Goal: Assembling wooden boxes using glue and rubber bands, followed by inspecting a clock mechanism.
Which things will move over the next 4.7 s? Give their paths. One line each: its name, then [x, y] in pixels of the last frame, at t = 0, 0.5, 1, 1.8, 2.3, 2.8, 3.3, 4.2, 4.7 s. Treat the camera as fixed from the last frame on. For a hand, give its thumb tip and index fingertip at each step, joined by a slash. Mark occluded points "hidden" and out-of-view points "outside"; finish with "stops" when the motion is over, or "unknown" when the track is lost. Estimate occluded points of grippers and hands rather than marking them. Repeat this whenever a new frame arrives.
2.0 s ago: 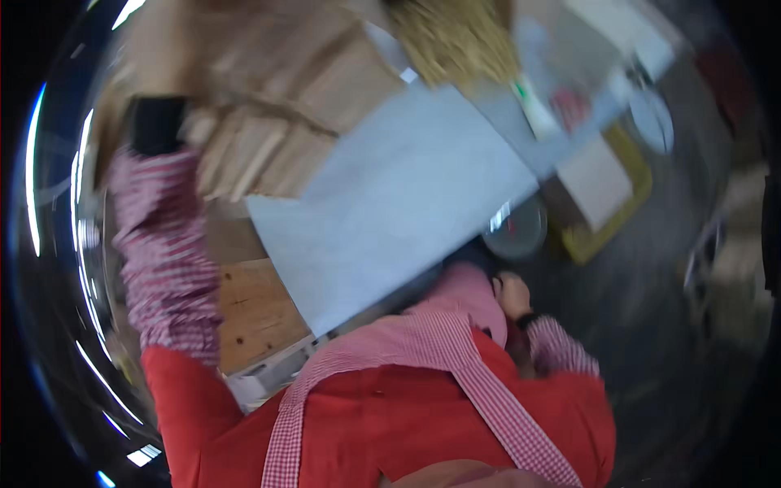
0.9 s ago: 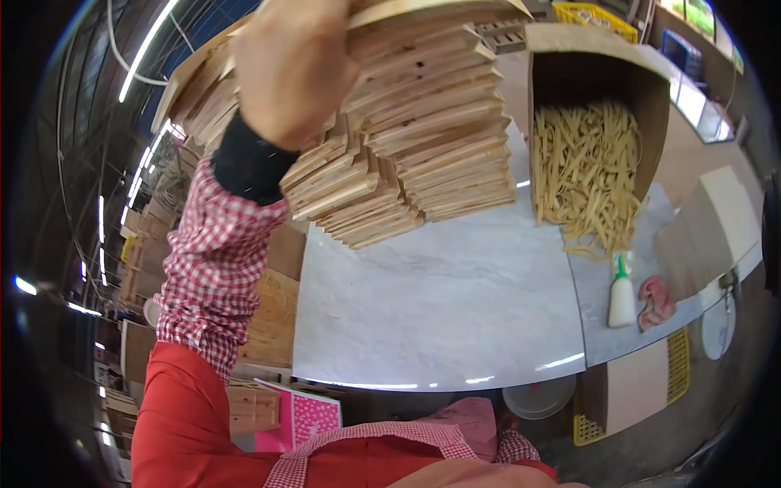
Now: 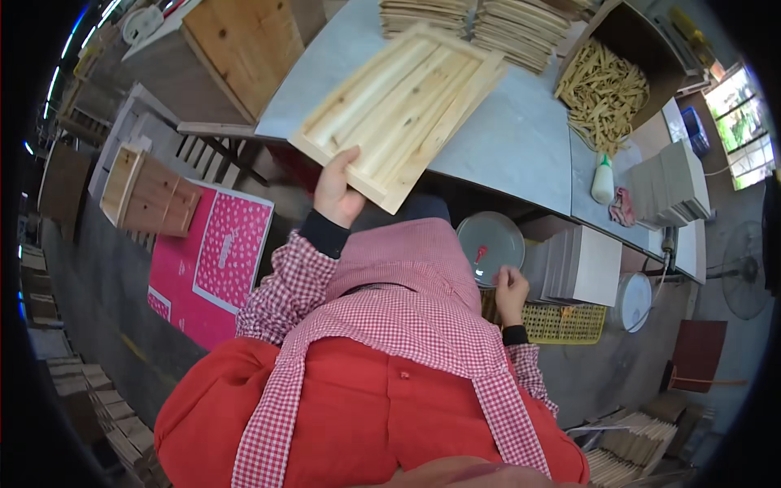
white glue bottle with green nozzle: [603, 182] [603, 182] [603, 182] [606, 188] [514, 104] [459, 82] [508, 108] [477, 96] [421, 114]
tapered grooved wooden panel: [400, 113] [395, 150] [345, 118] [382, 151] [383, 151] [378, 152] stops
left hand: [354, 151]/[356, 138] [373, 186]/[373, 182] [297, 182]/[291, 158] [322, 206]/[314, 202] [353, 199]/[356, 194] [352, 204]/[353, 201] [352, 202]/[353, 199] [354, 200]/[357, 198] [356, 198]/[360, 193]
right hand: [503, 269]/[499, 273] [457, 103]/[465, 90] [413, 90]/[419, 82] [601, 189]/[617, 196] [524, 104]/[531, 110] [459, 79]/[480, 75] [508, 109]/[522, 99] [478, 99]/[493, 87] [424, 116]/[444, 101]

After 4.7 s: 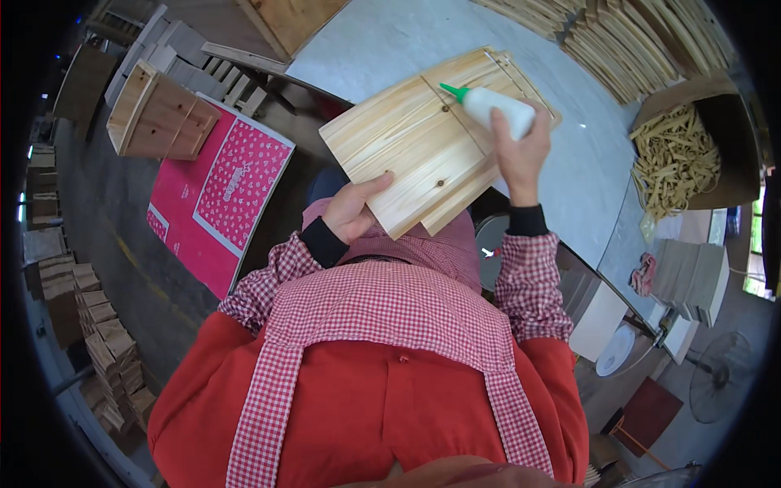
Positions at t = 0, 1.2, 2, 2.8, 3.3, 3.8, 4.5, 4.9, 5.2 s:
white glue bottle with green nozzle: [494, 110] [581, 185] [562, 183] [447, 248] [516, 237] [566, 212] [518, 133] [523, 137] [570, 194]
tapered grooved wooden panel: [425, 138] [439, 138] [441, 136] [429, 126] [361, 46] [349, 46] stops
tapered grooved wooden panel: [466, 195] [466, 195] [466, 195] [466, 195] [466, 195] [467, 164] [468, 168] [464, 165] [475, 164]
left hand: [389, 176]/[395, 167] [365, 161]/[372, 157] [359, 150]/[368, 149] [378, 134]/[385, 130] [324, 68]/[333, 72] [451, 176]/[463, 167] [433, 194]/[441, 187] stops
right hand: [496, 112]/[523, 102] [590, 190]/[590, 186] [567, 175]/[569, 176] [475, 226]/[493, 209] [546, 233]/[545, 217] [578, 216]/[563, 208] [519, 120]/[535, 117] [519, 123]/[538, 116] [570, 185]/[585, 180]

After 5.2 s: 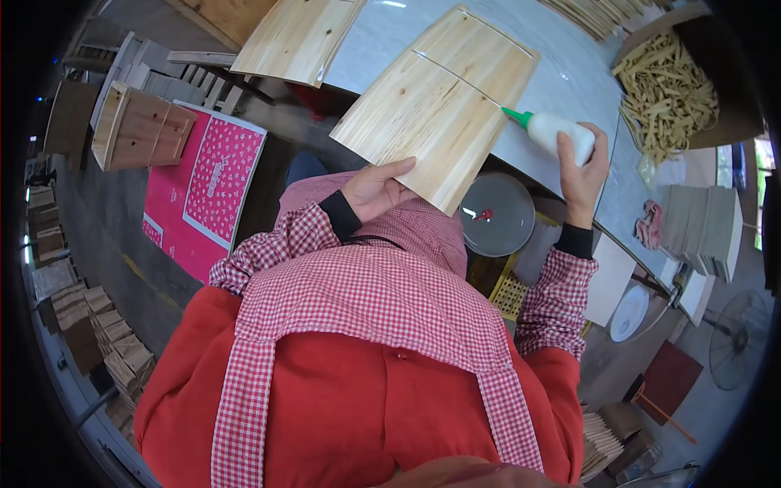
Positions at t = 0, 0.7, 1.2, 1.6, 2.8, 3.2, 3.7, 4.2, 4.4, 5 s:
white glue bottle with green nozzle: [556, 134] [598, 90] [583, 109] [586, 130] [540, 189] [613, 221] [626, 266] [637, 221] [634, 191] [619, 183]
tapered grooved wooden panel: [437, 110] [460, 98] [454, 94] [457, 99] [459, 80] [494, 24] hidden hidden hidden hidden
left hand: [412, 160]/[422, 151] [389, 149]/[407, 139] [393, 139]/[408, 130] [397, 133]/[412, 124] [414, 112]/[429, 107] [396, 111]/[417, 78] unknown
right hand: [561, 133]/[578, 126] [616, 90]/[612, 99] [602, 106]/[600, 114] [609, 132]/[605, 137] [564, 190]/[568, 182] [632, 252]/[630, 230] [638, 293]/[629, 272] [651, 253]/[638, 235] [653, 220]/[638, 204] [639, 211]/[627, 199]

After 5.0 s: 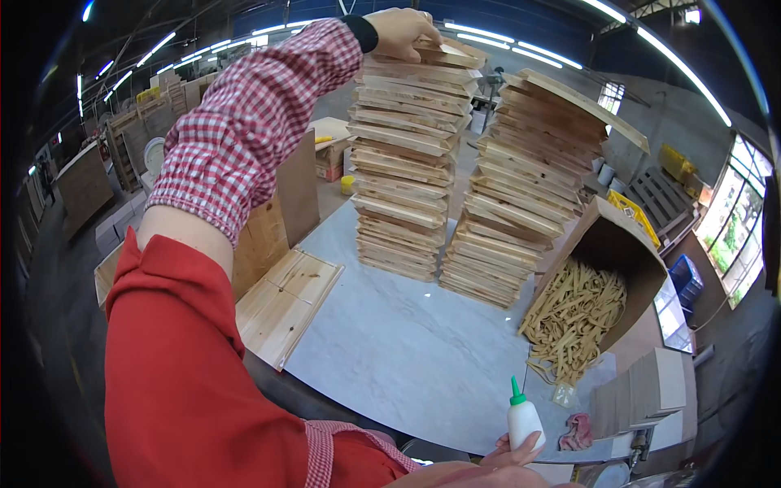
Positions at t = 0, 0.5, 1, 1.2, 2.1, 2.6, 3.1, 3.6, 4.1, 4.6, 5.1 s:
white glue bottle with green nozzle: [524, 422] [515, 414] [518, 409] [520, 406] [535, 440] [525, 420] [485, 383] [453, 341] [491, 371] [415, 375] [455, 414]
cross-braced tapered wooden panel: [445, 45] [447, 43] [421, 20] [415, 30] [390, 402] [350, 364] [372, 409] [379, 401] [378, 402] stops
knotty tapered wooden panel: hidden hidden hidden [428, 45] [398, 471] [402, 444] stops
left hand: [418, 53]/[437, 39] [451, 53]/[452, 15] [399, 29]/outside [370, 51]/[383, 24] [361, 444]/[383, 439] [302, 377]/[301, 353] [326, 434]/[335, 424] [336, 430]/[343, 421] stops
right hand: [544, 436]/[536, 429] [537, 426]/[528, 419] [537, 422]/[526, 415] [536, 421]/[532, 412] [556, 456]/[543, 442] [547, 435]/[533, 420] [503, 385]/[504, 384] [457, 338]/[478, 336] [493, 368]/[512, 361] [420, 372]/[441, 366] [457, 413]/[477, 402]

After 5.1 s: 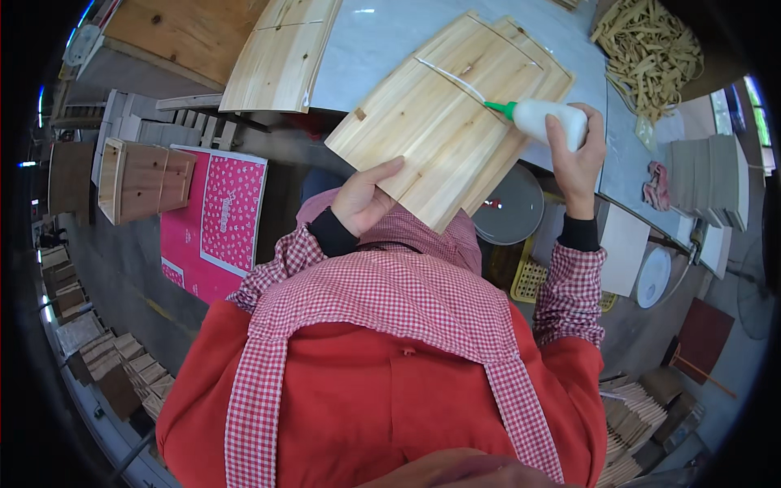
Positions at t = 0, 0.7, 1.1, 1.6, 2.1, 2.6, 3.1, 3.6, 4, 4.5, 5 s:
white glue bottle with green nozzle: [545, 121] [546, 129] [596, 147] [589, 104] [549, 173] [523, 201] [581, 128] [539, 180] [552, 174] [623, 178] [608, 167]
cross-braced tapered wooden panel: [434, 122] [433, 120] [443, 117] [443, 110] [444, 103] [449, 101] [447, 100] [447, 100] [443, 88] hidden hidden
right hand: [550, 119]/[571, 108] [552, 127]/[571, 117] [616, 152]/[610, 150] [608, 103]/[605, 111] [571, 168]/[570, 167] [544, 199]/[552, 188] [599, 129]/[598, 132] [565, 171]/[568, 165] [573, 181]/[576, 171] [648, 207]/[639, 187] [629, 187]/[624, 182]

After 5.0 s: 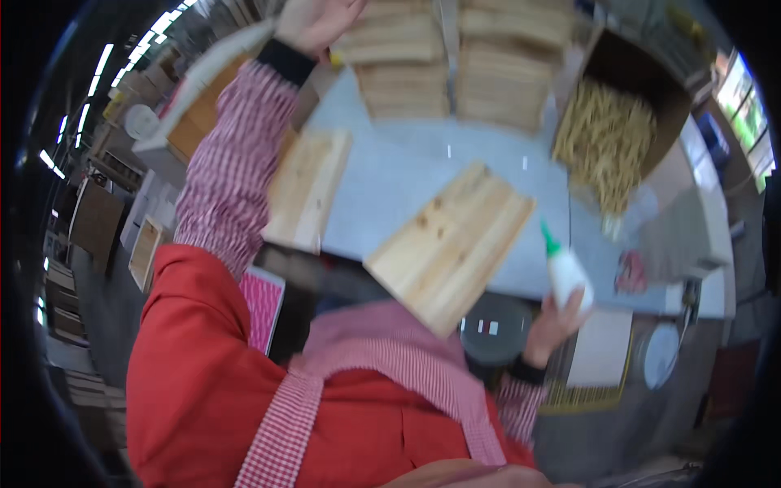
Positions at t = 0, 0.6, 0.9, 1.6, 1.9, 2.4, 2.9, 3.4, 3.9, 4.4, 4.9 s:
white glue bottle with green nozzle: [565, 277] [515, 184] [521, 179] [483, 214] [489, 221] [545, 274] [582, 236] [576, 226] [530, 296] [507, 320] [566, 228]
left hand: outside [396, 295]/[411, 301] [410, 292]/[422, 295] [420, 287]/[432, 289] [421, 288]/[432, 289] [421, 288]/[431, 285] [411, 283]/[424, 277] [411, 281]/[424, 276] [415, 268]/[429, 262] stops
right hand: [584, 289]/[584, 285] [519, 178]/[537, 182] [523, 173]/[543, 171] [487, 207]/[505, 204] [492, 218]/[511, 210] [552, 271]/[565, 266] [595, 234]/[594, 239] [587, 220]/[587, 228] [545, 288]/[547, 287] [525, 316]/[533, 309] [577, 225]/[579, 232]

